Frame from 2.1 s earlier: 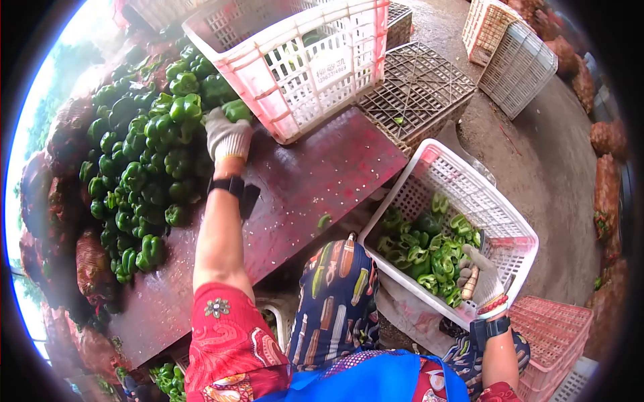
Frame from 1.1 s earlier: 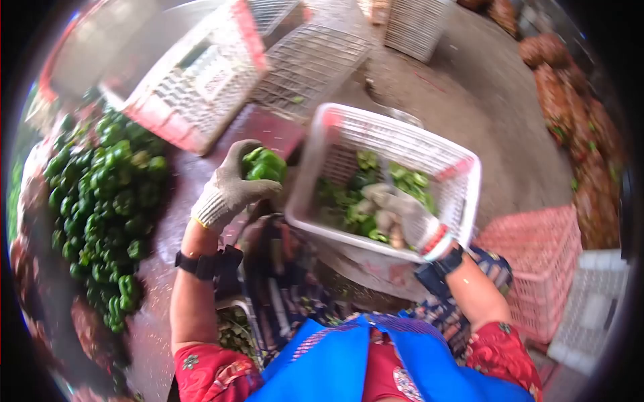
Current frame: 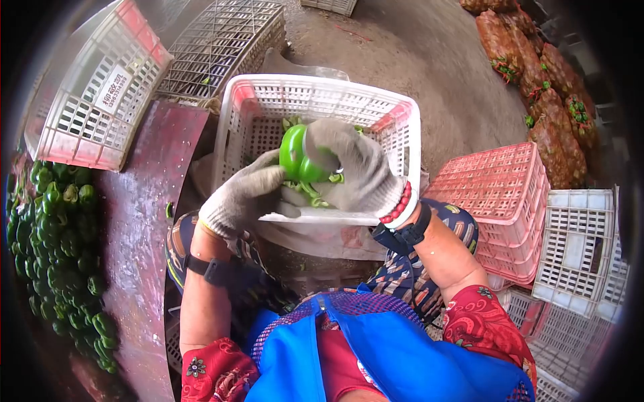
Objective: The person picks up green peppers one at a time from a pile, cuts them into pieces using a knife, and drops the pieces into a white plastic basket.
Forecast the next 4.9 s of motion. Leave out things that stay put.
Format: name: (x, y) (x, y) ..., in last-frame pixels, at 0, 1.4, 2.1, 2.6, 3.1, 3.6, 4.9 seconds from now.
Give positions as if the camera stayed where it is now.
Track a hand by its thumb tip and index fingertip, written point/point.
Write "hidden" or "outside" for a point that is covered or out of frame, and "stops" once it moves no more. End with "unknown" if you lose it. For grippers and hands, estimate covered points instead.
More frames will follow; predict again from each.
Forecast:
curved knife with wooden handle: (327, 161) (320, 169) (319, 166) (319, 164) (334, 149) (353, 139) (342, 156)
green bell pepper: (302, 154) (295, 151) (305, 153) (243, 115) (303, 155) (309, 157) (316, 161)
left hand: (286, 170)/(301, 156) (297, 173)/(284, 149) (313, 163)/(297, 152) (259, 118)/(255, 112) (314, 172)/(290, 136) (289, 158)/(291, 131) (315, 173)/(294, 165)
right hand: (311, 184)/(305, 141) (319, 180)/(330, 127) (307, 180)/(308, 152) (313, 178)/(318, 145) (310, 168)/(306, 136) (334, 141)/(313, 150) (321, 169)/(316, 163)

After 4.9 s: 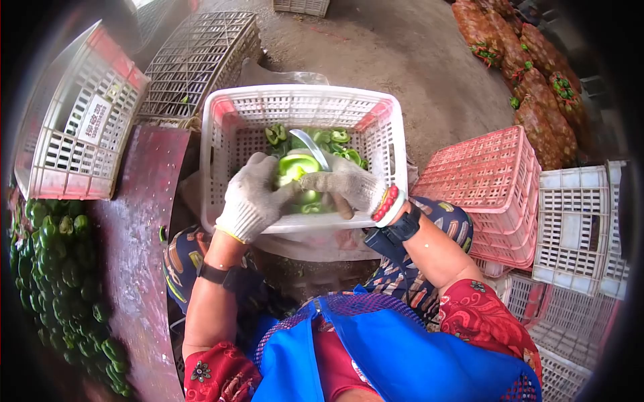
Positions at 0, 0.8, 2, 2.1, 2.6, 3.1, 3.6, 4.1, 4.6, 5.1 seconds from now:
curved knife with wooden handle: (323, 165) (323, 157) (320, 171) (313, 175) (307, 172) (313, 183) (297, 187) (314, 181) (312, 168) (304, 178)
green bell pepper: hidden hidden (95, 297) (108, 294) (273, 186) (281, 178) (276, 188) (292, 199) (282, 174) (286, 186)
left hand: (298, 185)/(277, 178) (259, 148)/(270, 153) (101, 296)/(94, 298) (112, 293)/(100, 291) (285, 204)/(259, 172) (282, 185)/(285, 177) (278, 191)/(277, 192) (293, 214)/(291, 187) (283, 185)/(283, 181) (283, 192)/(284, 206)
right hand: (303, 182)/(299, 174) (305, 155)/(289, 180) (312, 163)/(312, 170) (302, 168)/(304, 177) (290, 188)/(274, 173) (311, 189)/(301, 155) (303, 189)/(294, 154) (309, 182)/(312, 205) (291, 183)/(292, 161) (297, 200)/(282, 169)

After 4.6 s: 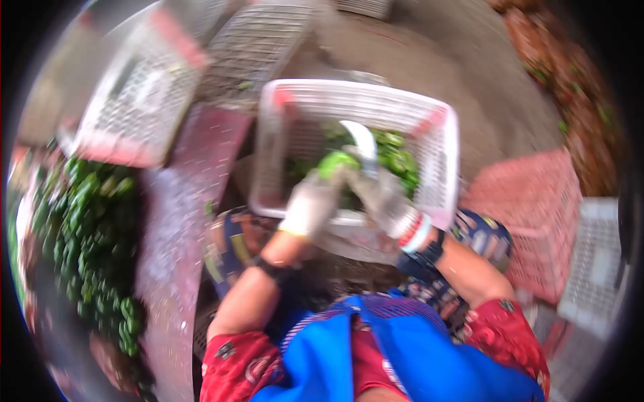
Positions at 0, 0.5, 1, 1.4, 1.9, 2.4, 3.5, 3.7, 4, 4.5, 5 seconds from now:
curved knife with wooden handle: (368, 163) (359, 172) (372, 183) (375, 180) (344, 186) (364, 162) (365, 176) (367, 172) (371, 160) (370, 135) (366, 162)
green bell pepper: (131, 312) (131, 312) (131, 312) (131, 312) (138, 266) (331, 170) (282, 149) (337, 175) (336, 177) (275, 155) (337, 167)
left hand: (338, 176)/(338, 173) (337, 182)/(336, 197) (180, 224)/(186, 223) (143, 328)/(134, 333) (141, 270)/(130, 259) (340, 200)/(315, 154) (290, 158)/(276, 143) (349, 194)/(323, 159) (330, 185)/(332, 152) (220, 141)/(270, 127) (336, 177)/(322, 160)
right hand: (346, 174)/(349, 154) (349, 192)/(339, 160) (350, 174)/(348, 167) (367, 184)/(372, 187) (339, 195)/(342, 204) (345, 174)/(334, 159) (348, 194)/(352, 158) (342, 195)/(337, 146) (355, 167)/(343, 154) (348, 128)/(344, 135) (340, 171)/(346, 153)

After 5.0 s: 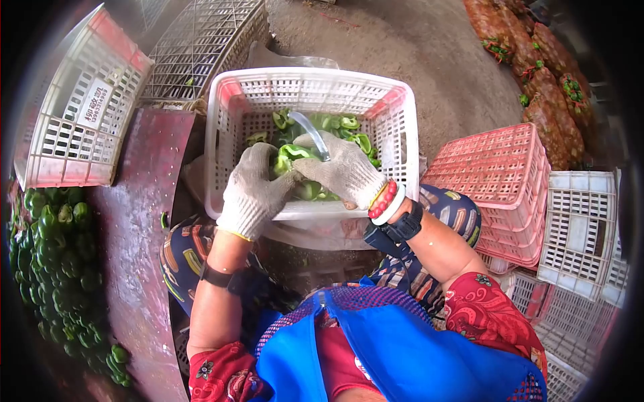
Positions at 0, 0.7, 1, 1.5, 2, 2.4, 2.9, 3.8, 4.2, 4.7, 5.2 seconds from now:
curved knife with wooden handle: (323, 152) (334, 162) (334, 139) (344, 157) (320, 177) (308, 182) (279, 153) (309, 156) (310, 156) (312, 160) (313, 173)
green bell pepper: (292, 161) (304, 186) (295, 145) hidden hidden hidden hidden hidden hidden hidden hidden
green bell pepper: (113, 367) (113, 367) (113, 367) (113, 367) (106, 351) (116, 316) (241, 154) (274, 147) (280, 149) (285, 151) (251, 144)
left hand: (292, 172)/(275, 155) (283, 186)/(286, 181) (149, 179)/(159, 185) (117, 366)/(122, 374) (105, 344)/(105, 355) (114, 307)/(110, 313) (229, 174)/(243, 144) (267, 156)/(272, 139) (277, 156)/(281, 152) (287, 159)/(283, 157) (256, 149)/(251, 136)
right hand: (296, 165)/(300, 144) (319, 176)/(290, 153) (323, 142)/(314, 146) (329, 139)/(327, 143) (301, 163)/(304, 163) (293, 176)/(297, 184) (243, 185)/(247, 148) (306, 159)/(301, 118) (313, 166)/(306, 122) (318, 172)/(314, 127) (312, 182)/(316, 174)

